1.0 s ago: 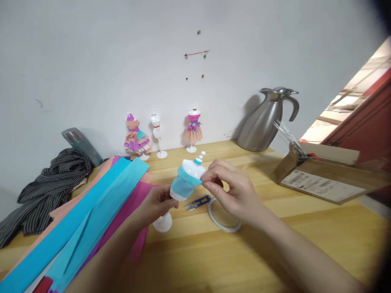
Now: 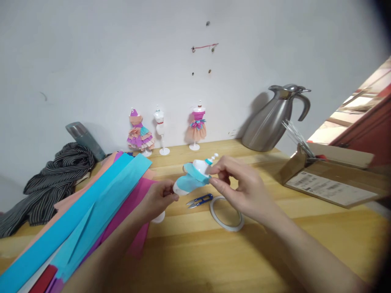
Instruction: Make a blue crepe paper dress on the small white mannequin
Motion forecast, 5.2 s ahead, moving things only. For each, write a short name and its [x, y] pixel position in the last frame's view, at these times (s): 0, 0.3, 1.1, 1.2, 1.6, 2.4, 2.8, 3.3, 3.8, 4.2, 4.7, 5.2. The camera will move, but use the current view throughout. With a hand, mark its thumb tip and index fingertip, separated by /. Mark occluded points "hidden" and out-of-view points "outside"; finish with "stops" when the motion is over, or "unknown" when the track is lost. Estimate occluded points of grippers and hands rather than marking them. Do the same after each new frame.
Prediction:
small white mannequin with blue crepe paper bodice: [188, 183] [188, 180] [182, 176] [184, 178] [186, 179] [189, 181] [192, 183] [192, 186] [186, 182] [179, 182] [187, 196] [181, 206]
left hand: [179, 198]/[178, 195] [182, 197]/[180, 194] [179, 193]/[178, 190] [180, 194]/[179, 191] [182, 196]/[179, 192] [182, 196]/[183, 194] [184, 196]/[183, 194] [191, 202]/[184, 199] [186, 197]/[182, 197] [179, 194]/[180, 197] [186, 210]/[189, 207] [166, 193]/[166, 191]
right hand: [214, 177]/[213, 180] [201, 197]/[186, 185] [196, 196]/[186, 180] [196, 197]/[184, 181] [196, 194]/[184, 175] [195, 195]/[184, 174] [214, 180]/[207, 177] [220, 172]/[223, 174] [218, 163]/[199, 156] [201, 154]/[188, 145] [187, 178]/[183, 170] [182, 181]/[181, 173]

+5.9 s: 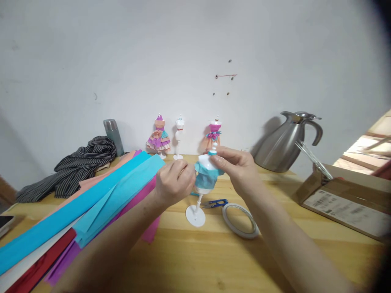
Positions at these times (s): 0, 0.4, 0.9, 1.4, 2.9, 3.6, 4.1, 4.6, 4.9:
left hand: [190, 169]/[193, 169] [192, 168]/[200, 166] [194, 168]/[201, 166] [194, 169]/[197, 173] [205, 167]/[204, 172] [197, 164]/[204, 166] [197, 163]/[201, 168] [202, 166]/[202, 172] [206, 170]/[201, 169]
right hand: [210, 158]/[206, 157] [210, 158]/[206, 156] [209, 158]/[206, 157] [209, 157]/[205, 157] [211, 157]/[204, 157] [211, 156]/[205, 156] [219, 151]/[204, 158] [231, 157]/[224, 154] [226, 165]/[223, 168]

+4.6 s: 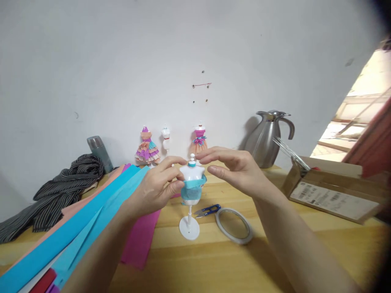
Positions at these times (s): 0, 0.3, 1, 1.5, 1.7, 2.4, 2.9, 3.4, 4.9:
left hand: [182, 180]/[183, 186] [187, 184]/[183, 182] [186, 184]/[188, 180] [178, 178]/[183, 173] [183, 180]/[189, 179] [182, 188]/[190, 187] [180, 193]/[186, 189] [181, 194]/[186, 191] [186, 197]/[189, 190]
right hand: [207, 168]/[201, 166] [203, 177]/[202, 179] [203, 182]/[196, 178] [205, 177]/[200, 178] [201, 177]/[200, 181] [198, 176]/[195, 181] [197, 175]/[194, 182] [198, 174]/[195, 181] [204, 170]/[205, 178]

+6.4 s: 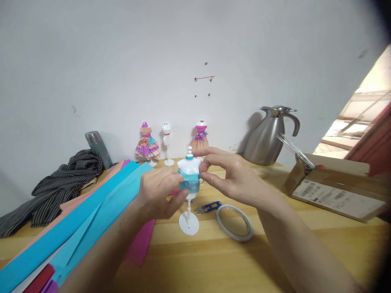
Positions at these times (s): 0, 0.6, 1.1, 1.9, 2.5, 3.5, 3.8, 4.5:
small white mannequin with blue crepe paper bodice: [190, 186] [190, 186] [189, 186] [185, 188] [184, 189] [186, 190] [179, 191] [169, 201]
left hand: [186, 188]/[185, 186] [187, 186]/[188, 179] [182, 179]/[186, 169] [177, 170]/[174, 171] [179, 172]/[184, 161] [170, 170]/[178, 169] [168, 172]/[178, 166] [164, 167]/[163, 158]
right hand: [203, 172]/[205, 179] [199, 169]/[203, 177] [198, 170]/[203, 177] [192, 172]/[196, 169] [184, 179]/[184, 149] [206, 169]/[205, 169] [203, 181]/[194, 175] [183, 184]/[188, 189]

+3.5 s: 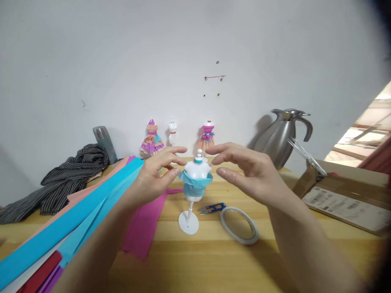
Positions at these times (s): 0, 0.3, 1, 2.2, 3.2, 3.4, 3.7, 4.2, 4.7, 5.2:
small white mannequin with blue crepe paper bodice: [195, 188] [188, 188] [177, 198] [176, 200] [176, 200] [176, 200] [176, 200] [177, 202] [177, 202] [182, 206]
left hand: [179, 167]/[187, 167] [177, 169]/[187, 163] [173, 163]/[172, 155] [172, 168]/[178, 152] [172, 167]/[179, 154] [173, 167]/[180, 155] [173, 167]/[180, 154] [175, 170]/[182, 158] [176, 171]/[184, 157] [186, 179]/[189, 161]
right hand: [217, 167]/[215, 168] [213, 180]/[204, 174] [191, 182]/[196, 188] [190, 183]/[181, 169] [188, 182]/[186, 183] [190, 181]/[188, 186] [190, 186]/[188, 183] [191, 181]/[190, 189] [196, 178]/[193, 178] [193, 180]/[195, 184]

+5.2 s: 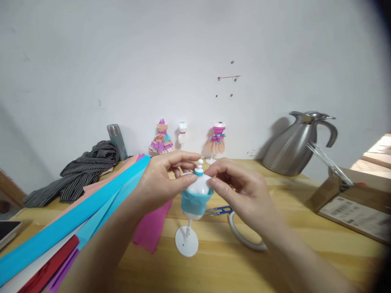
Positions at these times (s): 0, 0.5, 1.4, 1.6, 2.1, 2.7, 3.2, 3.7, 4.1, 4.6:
small white mannequin with blue crepe paper bodice: [195, 203] [184, 201] [183, 202] [180, 201] [177, 198] [176, 197] [176, 196] [176, 196] [181, 195] [185, 193]
left hand: [199, 177]/[203, 159] [191, 174]/[198, 158] [196, 171]/[193, 161] [192, 168]/[184, 165] [184, 162]/[177, 166] [185, 161]/[178, 164] [184, 160]/[184, 157] [183, 161]/[185, 151] [188, 159]/[187, 143] [190, 157]/[186, 143]
right hand: [206, 178]/[208, 183] [213, 185]/[204, 180] [202, 205]/[197, 200] [200, 201]/[190, 194] [196, 189]/[195, 185] [187, 201]/[178, 197] [187, 201]/[174, 192] [193, 199]/[182, 198] [201, 184]/[191, 178] [198, 185]/[191, 184]

